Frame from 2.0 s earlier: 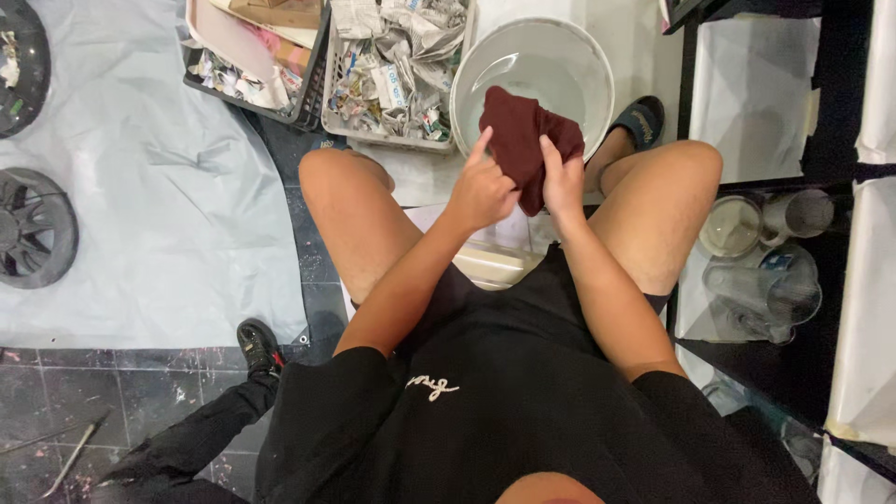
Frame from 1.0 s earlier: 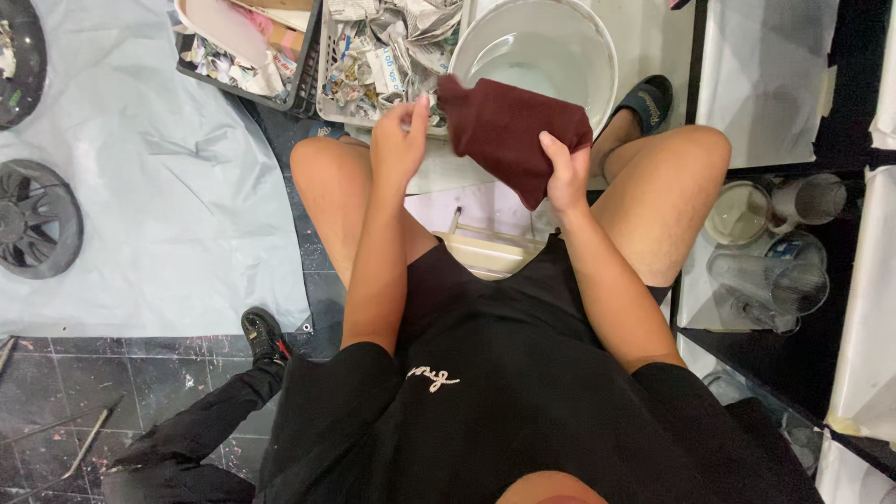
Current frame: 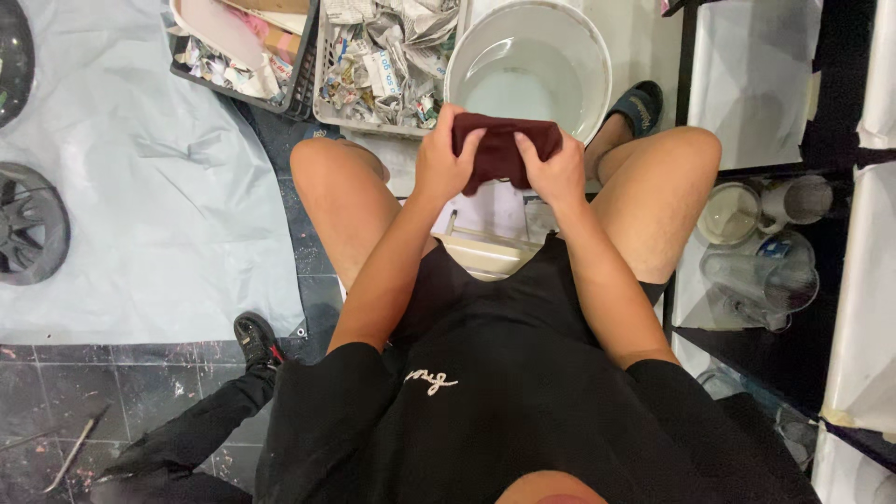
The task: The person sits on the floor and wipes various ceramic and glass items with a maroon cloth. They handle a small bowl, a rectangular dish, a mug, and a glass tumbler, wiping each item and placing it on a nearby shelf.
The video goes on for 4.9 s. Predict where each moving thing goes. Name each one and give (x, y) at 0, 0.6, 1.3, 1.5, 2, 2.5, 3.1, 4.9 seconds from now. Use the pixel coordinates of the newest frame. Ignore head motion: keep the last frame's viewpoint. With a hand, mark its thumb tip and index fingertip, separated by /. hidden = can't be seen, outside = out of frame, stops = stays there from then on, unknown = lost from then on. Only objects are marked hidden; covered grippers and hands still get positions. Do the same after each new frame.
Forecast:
maroon cloth: (504, 148) (500, 146) (483, 167) (488, 150) (493, 144) (496, 146) (495, 147) (642, 284)
left hand: (481, 131)/(468, 117) (473, 121)/(464, 106) (479, 141)/(476, 109) (474, 130)/(466, 103) (469, 123)/(460, 93) (477, 122)/(457, 90) (481, 120)/(472, 111) (867, 69)/(832, 61)
right hand: (521, 137)/(529, 133) (516, 145)/(548, 143) (489, 175)/(496, 167) (496, 161)/(504, 148) (506, 148)/(512, 134) (517, 142)/(522, 137) (514, 143)/(511, 137) (608, 276)/(637, 250)

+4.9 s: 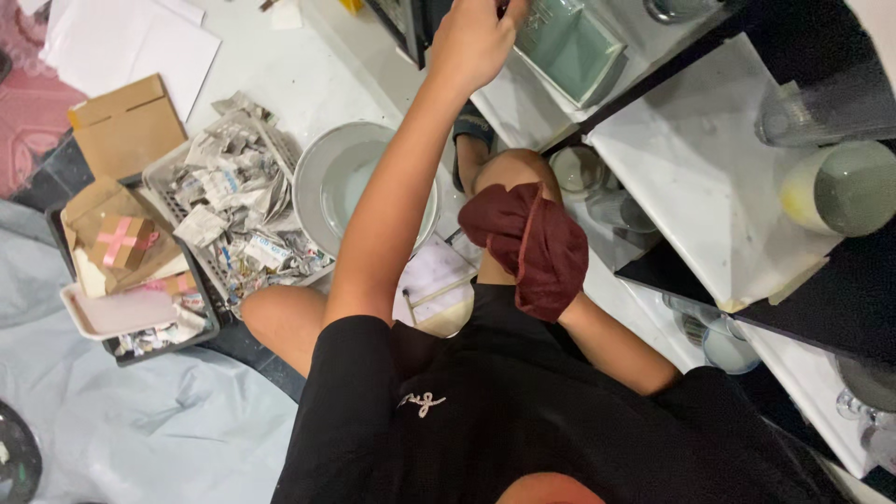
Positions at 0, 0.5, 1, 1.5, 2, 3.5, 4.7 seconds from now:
maroon cloth: (532, 244) (541, 260) (545, 292) (536, 288) (478, 227) (351, 177) (322, 88)
small pale green ceramic bowl: (843, 189) (843, 189) (843, 189) (803, 188) (376, 147) (320, 207) (310, 210)
left hand: outside (526, 33)/(514, 43) (696, 204)/(748, 169) (669, 203)/(682, 198) (370, 167)/(361, 157) (320, 169)/(348, 146) (308, 203)/(344, 175)
right hand: (501, 258)/(510, 221) (512, 265)/(528, 226) (515, 284)/(534, 239) (511, 277)/(503, 250) (446, 217)/(438, 184) (359, 221)/(350, 206) (353, 158)/(325, 111)

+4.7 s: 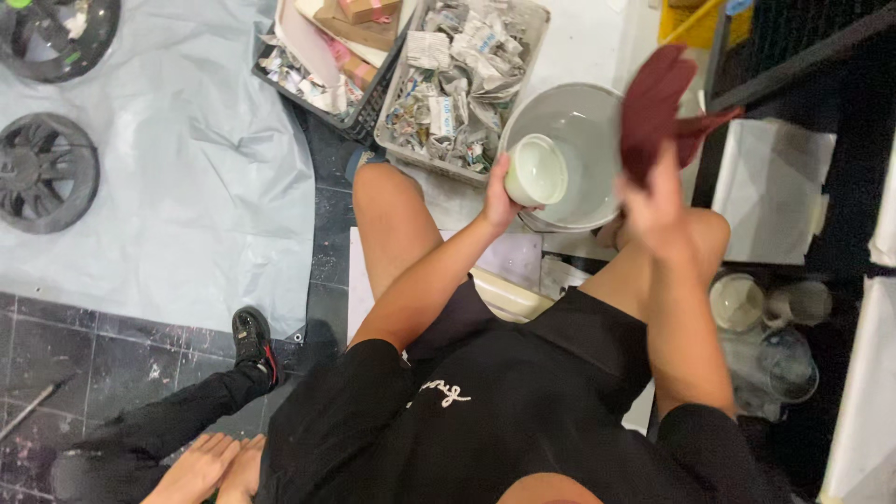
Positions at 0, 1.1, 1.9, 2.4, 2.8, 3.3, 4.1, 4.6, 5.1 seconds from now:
maroon cloth: (658, 112) (534, 196) (527, 194) (510, 203) (505, 218) (518, 214) (526, 217) (523, 221) (529, 209)
small pale green ceramic bowl: (536, 171) (528, 175) (518, 172) (506, 176) (505, 187) (518, 179) (525, 175) (518, 179) (526, 170)
left hand: (501, 155)/(541, 163) (516, 160)/(553, 167) (496, 157)/(532, 165) (490, 154)/(522, 163) (489, 163)/(519, 173) (496, 160)/(515, 168) (513, 201)/(517, 153) (502, 175)/(517, 185) (506, 163)/(518, 180)
right hand: (612, 173)/(634, 125) (533, 234)/(539, 194) (512, 222)/(520, 188) (522, 231)/(501, 193) (522, 232)/(507, 221) (530, 224)/(522, 209) (534, 221)/(531, 207) (521, 228)/(517, 216) (535, 217)/(530, 201)

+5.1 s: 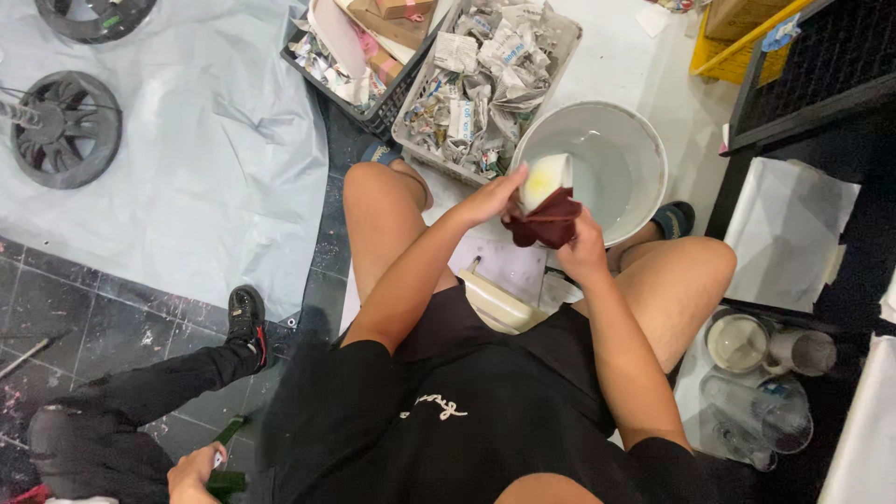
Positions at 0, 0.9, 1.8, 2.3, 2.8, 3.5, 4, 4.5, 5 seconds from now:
maroon cloth: (546, 220) (546, 214) (608, 190) (532, 215) (581, 203) (539, 191) (588, 190) (566, 192) (595, 208)
small pale green ceramic bowl: (547, 181) (543, 177) (550, 209) (533, 187) (534, 179) (529, 177) (559, 186) (544, 185) (573, 196)
left hand: (527, 171)/(536, 189) (531, 178)/(541, 174) (536, 188)/(551, 191) (519, 163)/(547, 168) (504, 156)/(534, 160) (523, 173)/(546, 167) (557, 213)/(555, 155) (532, 177)/(545, 179) (559, 225)/(569, 166)
right hand: (551, 229)/(549, 212) (549, 225)/(551, 208) (568, 216)/(580, 190) (513, 240)/(512, 219) (581, 202)/(590, 180) (532, 219)/(534, 215) (580, 198)/(576, 182) (548, 222)/(550, 214) (594, 213)/(585, 204)

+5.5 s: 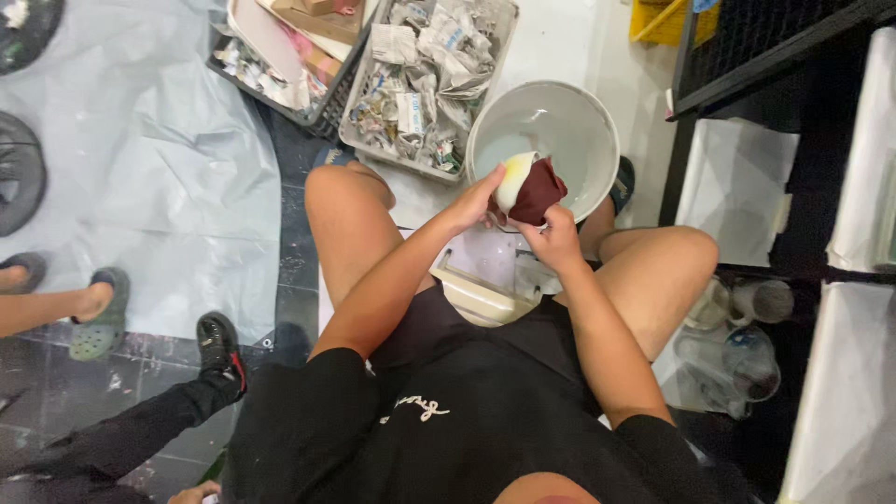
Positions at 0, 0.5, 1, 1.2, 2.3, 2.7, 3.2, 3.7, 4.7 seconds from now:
maroon cloth: (538, 190) (539, 197) (539, 181) (534, 185) (514, 228) (546, 205) (593, 129) (486, 200) (472, 260)
small pale green ceramic bowl: (517, 181) (523, 184) (512, 171) (510, 173) (515, 203) (506, 183) (516, 183) (519, 192) (525, 215)
left hand: (499, 167)/(518, 184) (516, 219)/(524, 155) (492, 161)/(509, 176) (499, 173)/(507, 158) (509, 191)/(523, 188) (481, 151)/(521, 162) (486, 149)/(528, 167) (507, 164)/(530, 169) (524, 219)/(530, 178)
right hand: (518, 221)/(523, 208) (539, 189)/(529, 182) (511, 211)/(516, 196) (508, 216)/(511, 199) (499, 234)/(503, 206) (561, 204)/(557, 178) (556, 183)/(562, 143) (506, 175)/(502, 151) (483, 231)/(480, 213)

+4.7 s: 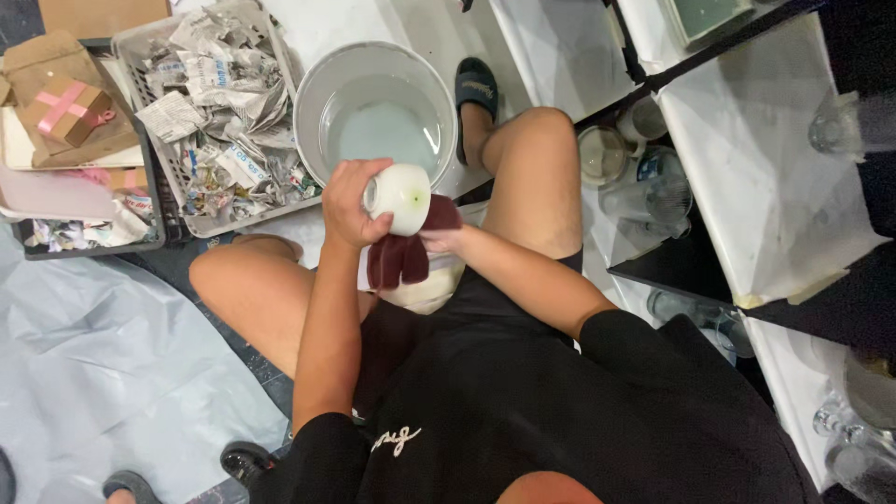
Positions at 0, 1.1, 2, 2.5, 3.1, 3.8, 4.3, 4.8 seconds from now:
maroon cloth: (409, 248) (425, 198) (449, 200) (464, 190) (459, 184) (477, 208) (600, 181) (621, 182)
small pale green ceramic bowl: (400, 199) (387, 184) (408, 186) (407, 184) (407, 174) (447, 166) outside hidden
left hand: (397, 206)/(383, 160) (384, 198)/(353, 167) (413, 199)/(416, 182) (419, 190)/(404, 184) (408, 198)/(412, 201) (424, 174)/(423, 175) outside outside
right hand: (400, 217)/(388, 202) (376, 186)/(376, 154) (397, 176)/(405, 145) (420, 171)/(422, 156) (409, 160)/(435, 132) (442, 181)/(449, 154) (623, 141)/(589, 124) (594, 163)/(595, 135)

